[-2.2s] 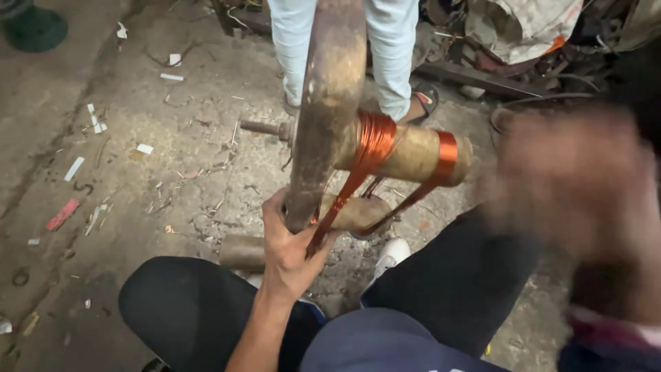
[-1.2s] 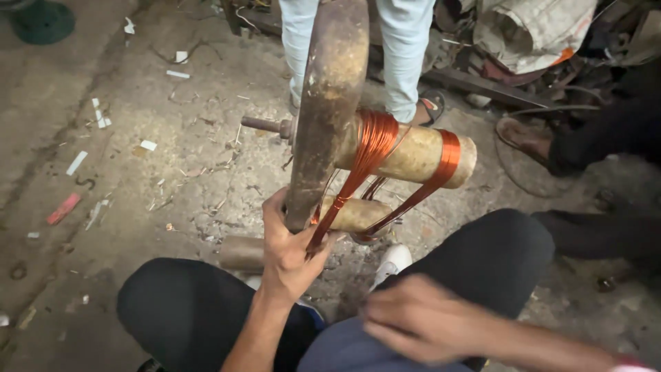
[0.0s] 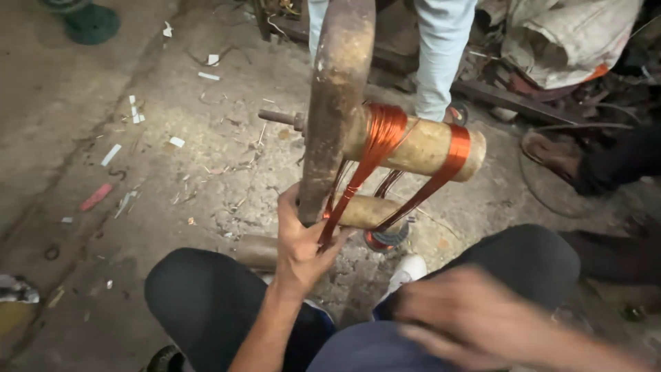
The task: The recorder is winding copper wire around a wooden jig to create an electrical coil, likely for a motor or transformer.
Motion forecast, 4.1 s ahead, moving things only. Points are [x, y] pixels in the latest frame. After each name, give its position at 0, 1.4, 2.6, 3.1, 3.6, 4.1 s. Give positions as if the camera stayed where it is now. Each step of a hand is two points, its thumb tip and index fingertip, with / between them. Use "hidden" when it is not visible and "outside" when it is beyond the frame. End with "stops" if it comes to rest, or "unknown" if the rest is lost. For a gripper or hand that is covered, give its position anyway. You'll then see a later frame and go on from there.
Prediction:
wooden coil-winding jig: [344, 132] [357, 146] [352, 137] [356, 141] [357, 137] [353, 130]
copper wire: [455, 159] [470, 179] [468, 171] [469, 174] [471, 171] [462, 160]
right hand: [408, 323]/[413, 313] [464, 80]/[472, 77] [433, 104]/[429, 98] [501, 77]/[487, 81] [504, 153]/[514, 161] [446, 307]/[440, 294]

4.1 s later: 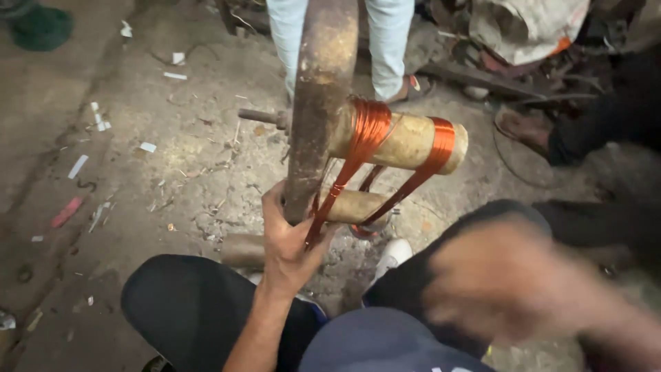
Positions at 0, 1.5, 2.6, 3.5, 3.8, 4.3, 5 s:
wooden coil-winding jig: [329, 128] [336, 127] [337, 137] [343, 130] [345, 134] [343, 140] [338, 132]
copper wire: [439, 154] [447, 160] [445, 164] [449, 164] [450, 166] [448, 176] [447, 168]
right hand: [430, 302]/[424, 289] [371, 218]/[370, 216] [387, 154]/[387, 148] [425, 259]/[435, 247] [366, 217]/[363, 211] [405, 120]/[408, 128] [349, 249]/[347, 247]

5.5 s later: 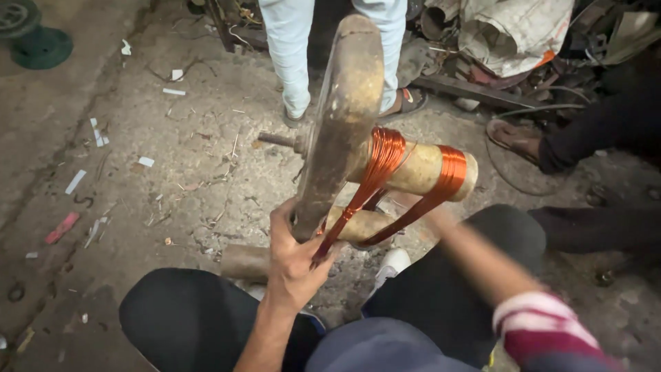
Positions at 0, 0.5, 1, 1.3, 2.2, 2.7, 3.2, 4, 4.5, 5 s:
wooden coil-winding jig: [345, 149] [338, 150] [332, 152] [334, 147] [338, 154] [329, 149] [326, 150] [333, 154] [330, 147] [335, 151]
copper wire: [449, 181] [447, 181] [439, 180] [436, 176] [445, 183] [436, 179] [430, 173] [441, 180] [438, 174] [439, 180]
right hand: [383, 196]/[384, 197] [412, 121]/[411, 121] [461, 113]/[450, 120] [355, 296]/[363, 292] [458, 88]/[449, 99] [465, 203]/[468, 194] [415, 338]/[423, 328] [431, 103]/[431, 104] [461, 137]/[461, 143] [464, 279]/[459, 269]

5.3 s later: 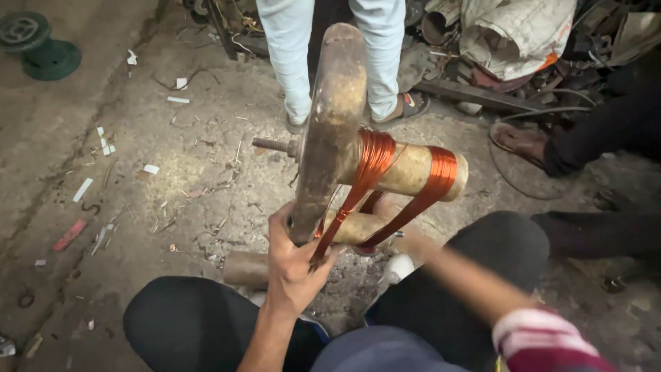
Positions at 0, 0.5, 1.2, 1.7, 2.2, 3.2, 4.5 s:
wooden coil-winding jig: [336, 155] [339, 161] [346, 162] [340, 157] [347, 166] [344, 158] [343, 169]
copper wire: [440, 181] [446, 189] [449, 189] [443, 184] [452, 194] [444, 187] [445, 195]
right hand: [368, 223]/[365, 214] [393, 146]/[392, 148] [357, 272]/[363, 274] [385, 196]/[389, 190] [411, 139]/[413, 141] [464, 222]/[461, 218] [428, 110]/[435, 112]

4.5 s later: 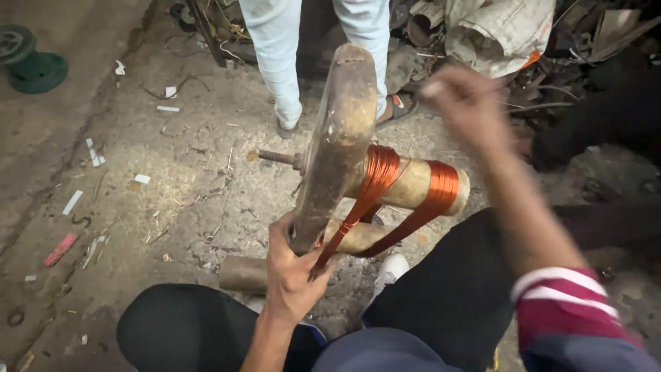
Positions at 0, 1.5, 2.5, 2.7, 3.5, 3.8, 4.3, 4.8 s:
wooden coil-winding jig: [341, 168] [330, 157] [331, 160] [335, 163] [341, 161] [338, 159] [341, 164] [347, 172]
copper wire: [441, 194] [429, 183] [433, 181] [433, 189] [441, 190] [432, 183] [434, 186] [443, 196]
right hand: [425, 111]/[431, 113] [354, 331]/[368, 333] [377, 201]/[376, 185] [368, 329]/[378, 329] [463, 152]/[459, 160] [350, 292]/[351, 281] [376, 230]/[374, 224] [408, 147]/[404, 149]

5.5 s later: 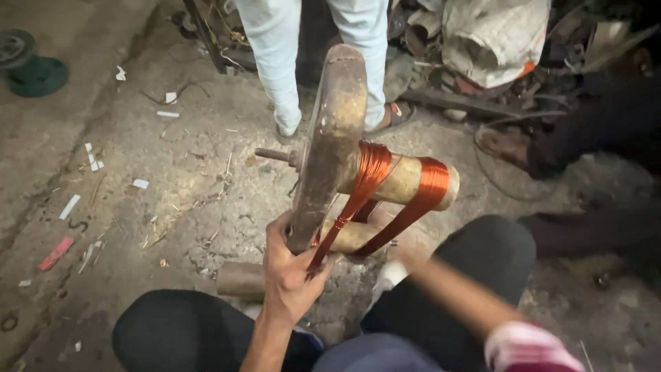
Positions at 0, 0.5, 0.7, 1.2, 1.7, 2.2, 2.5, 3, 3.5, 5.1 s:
wooden coil-winding jig: [335, 165] [338, 169] [333, 162] [335, 164] [334, 169] [325, 168] [324, 158] [322, 156] [320, 163] hidden
copper wire: [432, 190] [437, 191] [430, 185] [430, 187] [435, 191] [427, 189] [422, 179] [422, 176] [420, 183] hidden
right hand: [358, 246]/[355, 246] [388, 147]/[387, 152] [344, 306]/[358, 311] [352, 241]/[358, 231] [388, 151]/[389, 144] [429, 116]/[432, 119] [356, 334]/[363, 329] [331, 295]/[346, 299] [390, 173]/[388, 161] [516, 339]/[521, 333]

